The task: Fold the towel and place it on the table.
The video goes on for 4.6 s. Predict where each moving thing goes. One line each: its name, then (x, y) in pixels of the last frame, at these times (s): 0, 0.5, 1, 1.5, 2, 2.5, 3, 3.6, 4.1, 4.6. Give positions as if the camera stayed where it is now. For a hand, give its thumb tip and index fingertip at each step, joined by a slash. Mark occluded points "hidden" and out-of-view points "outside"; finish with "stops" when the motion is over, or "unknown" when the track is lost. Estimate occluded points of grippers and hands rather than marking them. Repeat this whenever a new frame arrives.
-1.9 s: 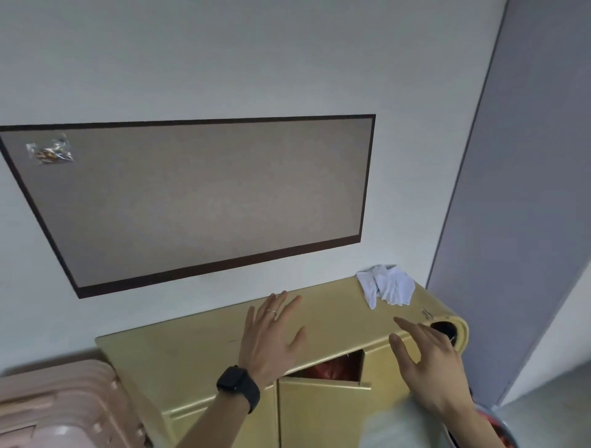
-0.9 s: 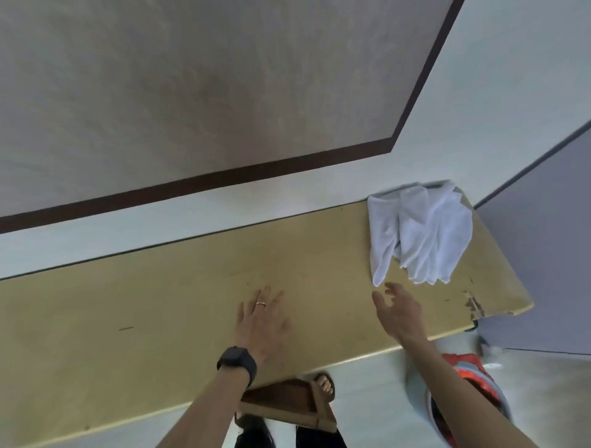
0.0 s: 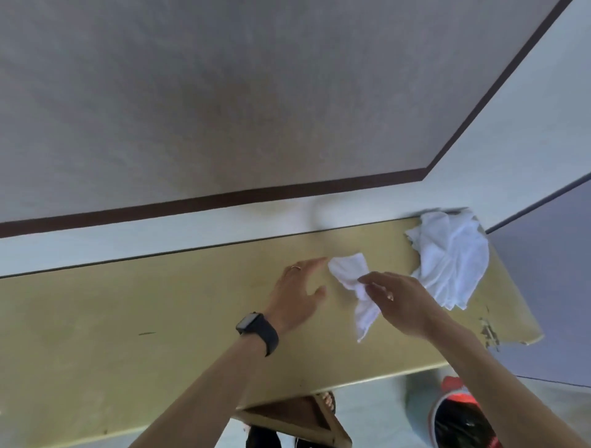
small white towel: (358, 291) (260, 342) (211, 332) (212, 333) (204, 287) (222, 367) (222, 343) (226, 337) (224, 336) (218, 340)
left hand: (324, 286)/(328, 257) (271, 320)/(270, 310) (165, 333)/(160, 319) (136, 301)/(141, 298) (129, 309)/(131, 309) (169, 446)/(166, 445) (173, 330)/(174, 330) (177, 317)/(178, 316) (175, 315)/(176, 316) (174, 326)/(174, 327)
right hand: (370, 285)/(357, 283) (289, 308)/(282, 309) (250, 315)/(247, 318) (268, 302)/(265, 299) (269, 304)/(267, 301) (276, 411)/(278, 412) (267, 318)/(266, 318) (268, 305)/(267, 306) (266, 306)/(268, 306) (245, 337)/(251, 328)

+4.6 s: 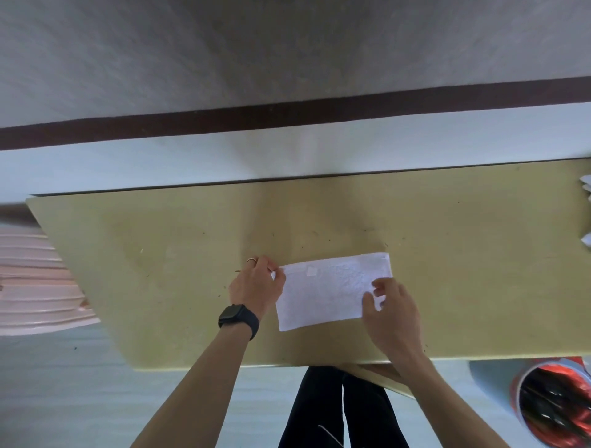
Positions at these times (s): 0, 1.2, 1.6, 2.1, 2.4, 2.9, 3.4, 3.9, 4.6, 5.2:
small white towel: (331, 290) (332, 312) (332, 292) (333, 281) (332, 280) (334, 279) (333, 279) (333, 283) (336, 281) hidden
left hand: (276, 267)/(274, 268) (300, 363)/(319, 357) (318, 323)/(316, 319) (309, 261)/(305, 268) (307, 257)/(304, 262) (317, 280)/(309, 258) (321, 287)/(315, 255) (313, 266)/(305, 268) (284, 294)/(279, 276) unknown
right hand: (368, 292)/(373, 281) (366, 364)/(354, 351) (358, 318)/(354, 316) (360, 262)/(360, 275) (355, 259)/(356, 268) (353, 272)/(357, 262) (346, 277)/(360, 249) (349, 268)/(360, 266) (398, 269)/(393, 248) unknown

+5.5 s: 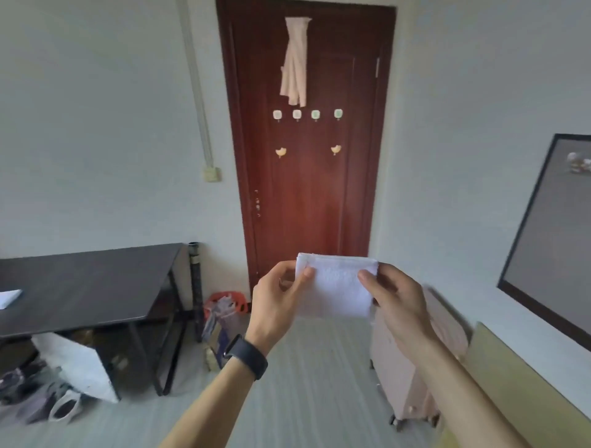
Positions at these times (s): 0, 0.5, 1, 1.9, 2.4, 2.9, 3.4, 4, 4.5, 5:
small white towel: (335, 285) outside outside outside outside outside outside outside stops
left hand: (311, 267)/(308, 279) outside outside outside outside outside outside outside outside outside
right hand: (360, 274)/(369, 289) outside/(1, 337) outside outside outside outside (8, 286)/(14, 291) (12, 289)/(19, 293) stops

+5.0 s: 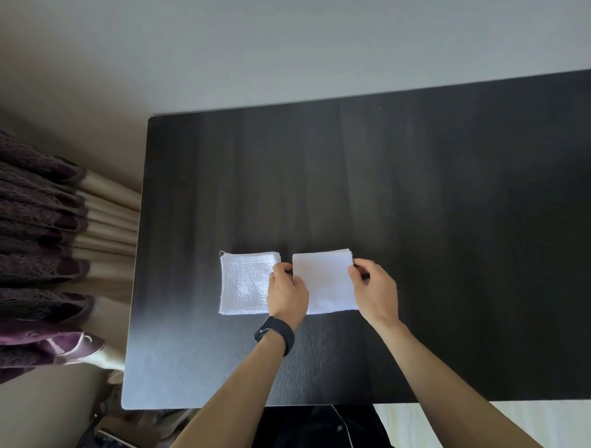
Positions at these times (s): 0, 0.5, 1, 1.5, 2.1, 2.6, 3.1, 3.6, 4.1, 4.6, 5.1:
left hand: (294, 277)/(291, 268) (316, 284)/(303, 255) (316, 286)/(303, 255) outside unknown
right hand: (354, 267)/(354, 260) (340, 277)/(345, 252) (345, 277)/(352, 253) outside unknown

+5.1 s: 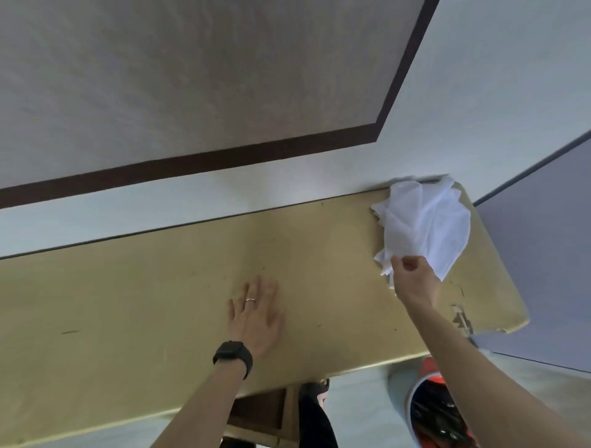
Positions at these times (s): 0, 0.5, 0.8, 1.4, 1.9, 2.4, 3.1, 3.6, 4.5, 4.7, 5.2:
small white towel: (410, 226) (400, 215) (242, 336) (14, 394) (69, 360) (66, 304) (145, 391) (155, 369) (159, 372) (163, 371) (168, 351)
left hand: (281, 306)/(271, 276) (271, 287)/(263, 253) (217, 285)/(229, 221) outside outside outside outside/(89, 436) (89, 355)/(94, 348) (105, 362)/(103, 354) (113, 376)/(118, 364) (122, 411)/(125, 397)
right hand: (397, 255)/(401, 260) (385, 230)/(374, 228) (272, 274)/(255, 283) (25, 352)/(22, 356) (147, 328)/(145, 320) (154, 288)/(151, 282) (202, 420)/(202, 418) (202, 327)/(207, 328) (199, 336)/(214, 323) (172, 383)/(191, 364) (180, 338)/(178, 319)

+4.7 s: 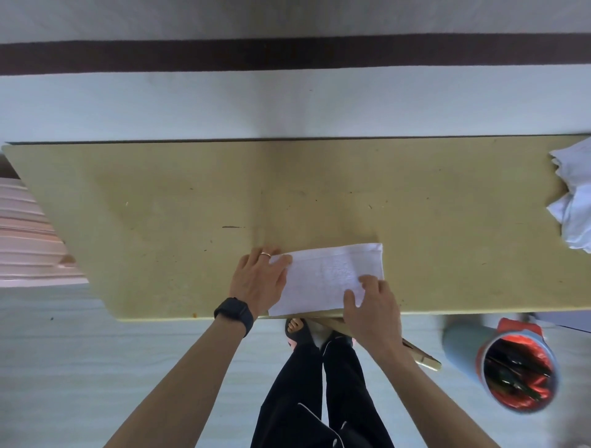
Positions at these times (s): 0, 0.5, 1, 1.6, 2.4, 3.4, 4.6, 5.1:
small white towel: (327, 278) (329, 261) (329, 264) (328, 254) (329, 240) (325, 240) (333, 217) hidden
left hand: (278, 275)/(282, 264) (293, 306)/(293, 295) (281, 314)/(303, 301) (306, 284)/(298, 289) (302, 214)/(300, 221) (310, 250)/(305, 218) (310, 216)/(304, 188) unknown
right hand: (350, 289)/(360, 276) (345, 251)/(341, 233) (345, 324)/(342, 306) (359, 282)/(357, 275) (356, 215)/(354, 220) (339, 248)/(348, 220) (364, 206)/(364, 199) unknown

